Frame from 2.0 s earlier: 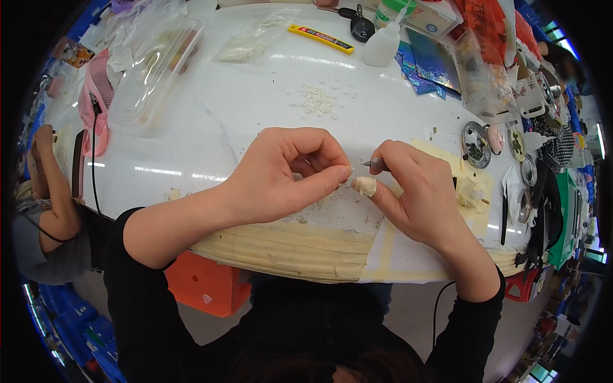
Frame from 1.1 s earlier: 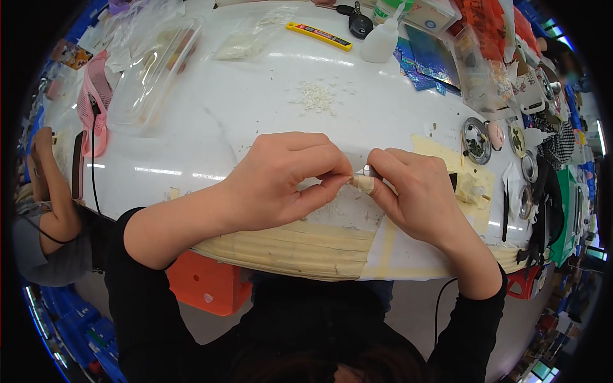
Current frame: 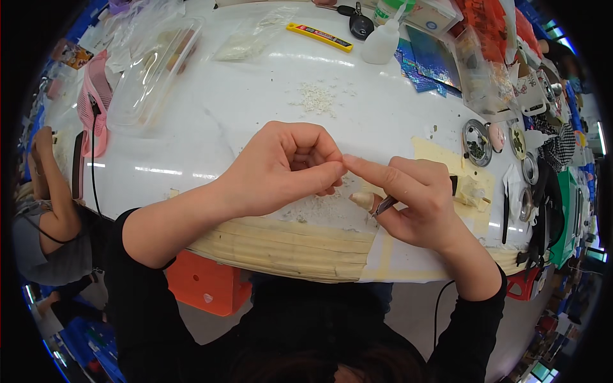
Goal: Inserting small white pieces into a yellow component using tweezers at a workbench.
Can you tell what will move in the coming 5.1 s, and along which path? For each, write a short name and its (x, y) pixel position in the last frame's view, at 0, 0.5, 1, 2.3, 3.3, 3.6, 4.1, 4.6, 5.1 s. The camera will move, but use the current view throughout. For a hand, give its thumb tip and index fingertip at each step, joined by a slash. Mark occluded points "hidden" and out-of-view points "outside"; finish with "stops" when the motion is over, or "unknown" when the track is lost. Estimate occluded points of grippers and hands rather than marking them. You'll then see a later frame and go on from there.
small metal blade tool: (385, 205) (396, 181) (370, 173) (370, 177) (394, 183) (385, 171) (366, 193) stops
tiny white piece: (344, 160) (348, 165) (352, 178) (350, 182) (342, 148) (315, 95) hidden hidden hidden
left hand: (340, 172)/(336, 175) (341, 171)/(336, 172) (332, 182)/(341, 176) (336, 187)/(336, 183) (338, 152)/(332, 158) (313, 99)/(317, 118) (313, 112)/(337, 105) (310, 124)/(344, 113) (320, 140)/(353, 120)
right hand: (374, 192)/(365, 173) (374, 187)/(374, 167) (359, 186)/(381, 175) (366, 187)/(380, 176) (382, 174)/(382, 167) (385, 181)/(379, 170) (378, 201)/(369, 190) stops

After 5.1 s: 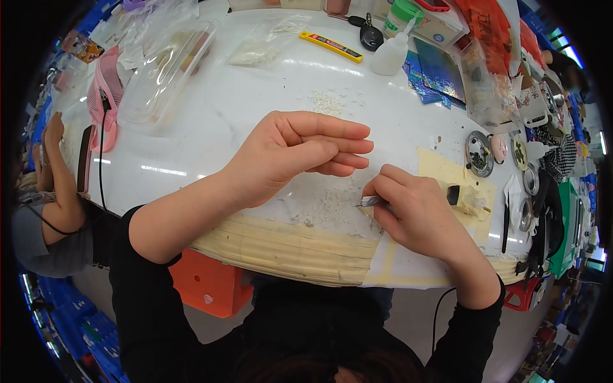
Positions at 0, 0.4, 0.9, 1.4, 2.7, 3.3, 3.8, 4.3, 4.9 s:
small metal blade tool: (372, 201) (372, 200) (370, 200) (409, 192) (403, 199) (398, 204) (386, 180) (380, 181) (377, 185)
tiny white piece: hidden hidden hidden (374, 187) (366, 183) (369, 186) (365, 183) (362, 186) (361, 190)
right hand: (381, 209)/(376, 197) (379, 208)/(375, 196) (382, 207)/(374, 196) (394, 195)/(383, 181) (378, 191)/(379, 180) (377, 196)/(382, 185) (366, 193)/(392, 181) (365, 191)/(393, 184) (371, 194)/(387, 188)

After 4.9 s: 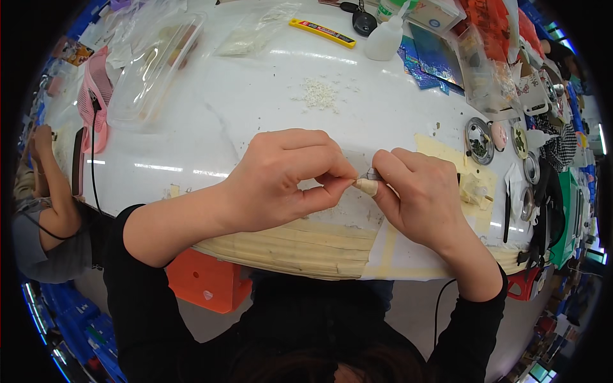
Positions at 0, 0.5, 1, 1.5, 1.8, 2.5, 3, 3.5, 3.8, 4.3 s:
small metal blade tool: (374, 174) (386, 170) (406, 192) (397, 203) (407, 189) (406, 197) (406, 195) (379, 168) (375, 170) (375, 171)
tiny white piece: (356, 179) (356, 171) (353, 160) (355, 149) (356, 161) (356, 159) (358, 166) (357, 172) stops
left hand: (336, 180)/(347, 176) (347, 177)/(344, 178) (346, 162)/(341, 167) (345, 153)/(352, 157) (347, 164)/(359, 165) (348, 168)/(353, 170) (341, 175)/(346, 169) (335, 174)/(348, 168) stops
right hand: (368, 184)/(384, 177) (370, 181)/(383, 169) (382, 183)/(385, 173) (384, 180)/(361, 150) (385, 175)/(363, 149) (381, 180)/(361, 156) (374, 182)/(368, 165) (355, 182)/(385, 170) stops

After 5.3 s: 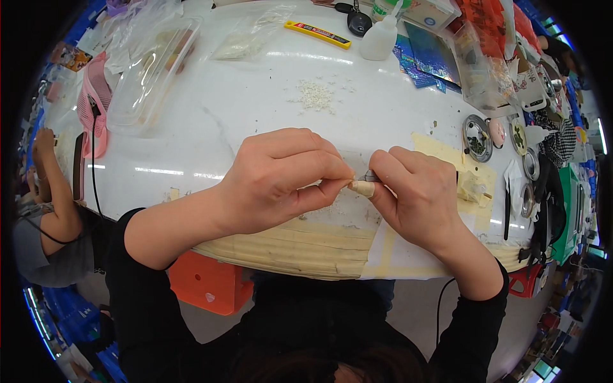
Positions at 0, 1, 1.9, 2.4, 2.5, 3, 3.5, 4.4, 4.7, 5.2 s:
small metal blade tool: (371, 176) (369, 176) (360, 180) (381, 166) (403, 159) (403, 169) (394, 174) (394, 202) (392, 201) (397, 186)
tiny white piece: (352, 180) (352, 180) (325, 111) hidden hidden hidden hidden hidden hidden hidden
left hand: (331, 176)/(343, 173) (330, 179)/(345, 173) (317, 111)/(315, 115) (336, 147)/(344, 139) (343, 166)/(356, 162) (343, 165)/(339, 163) (342, 169)/(339, 165) (345, 176)/(352, 175) (342, 171)/(346, 169) (341, 175)/(345, 172)
right hand: (361, 184)/(380, 176) (362, 185)/(381, 179) (363, 187)/(362, 176) (373, 176)/(367, 162) (378, 177)/(369, 160) (383, 177)/(363, 153) (377, 175)/(366, 152) (377, 184)/(355, 166) (375, 185)/(350, 158) (377, 177)/(370, 166)

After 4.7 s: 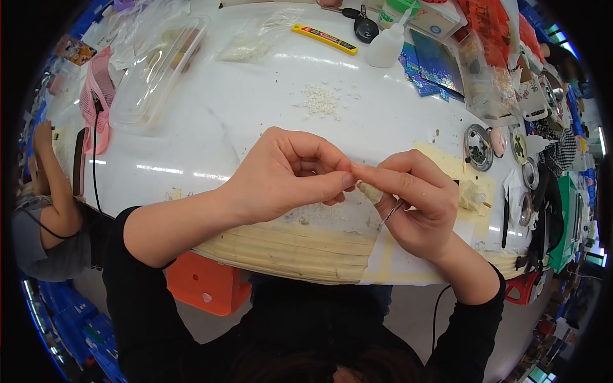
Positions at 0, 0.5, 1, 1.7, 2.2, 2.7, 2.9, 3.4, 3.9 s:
small metal blade tool: (394, 209) (399, 194) (397, 191) (382, 170) (376, 181) (376, 181) (376, 181) (374, 186) (405, 165)
tiny white piece: (352, 169) (359, 175) (358, 175) (355, 177) (358, 185) (359, 185) (358, 185) (359, 186) (356, 170)
left hand: (346, 178)/(350, 176) (345, 182)/(348, 178) (341, 185)/(349, 176) (335, 181)/(344, 175) (333, 182)/(351, 179) (333, 184)/(354, 179) (331, 185)/(353, 179) (332, 184)/(352, 180) (344, 178)/(343, 175)
right hand: (377, 192)/(355, 166) (379, 184)/(374, 174) (379, 187)/(372, 177) (360, 191)/(379, 174) (359, 192)/(386, 183) (360, 192)/(385, 184) (360, 193)/(384, 185) (362, 196)/(381, 186) (373, 178)/(379, 162)

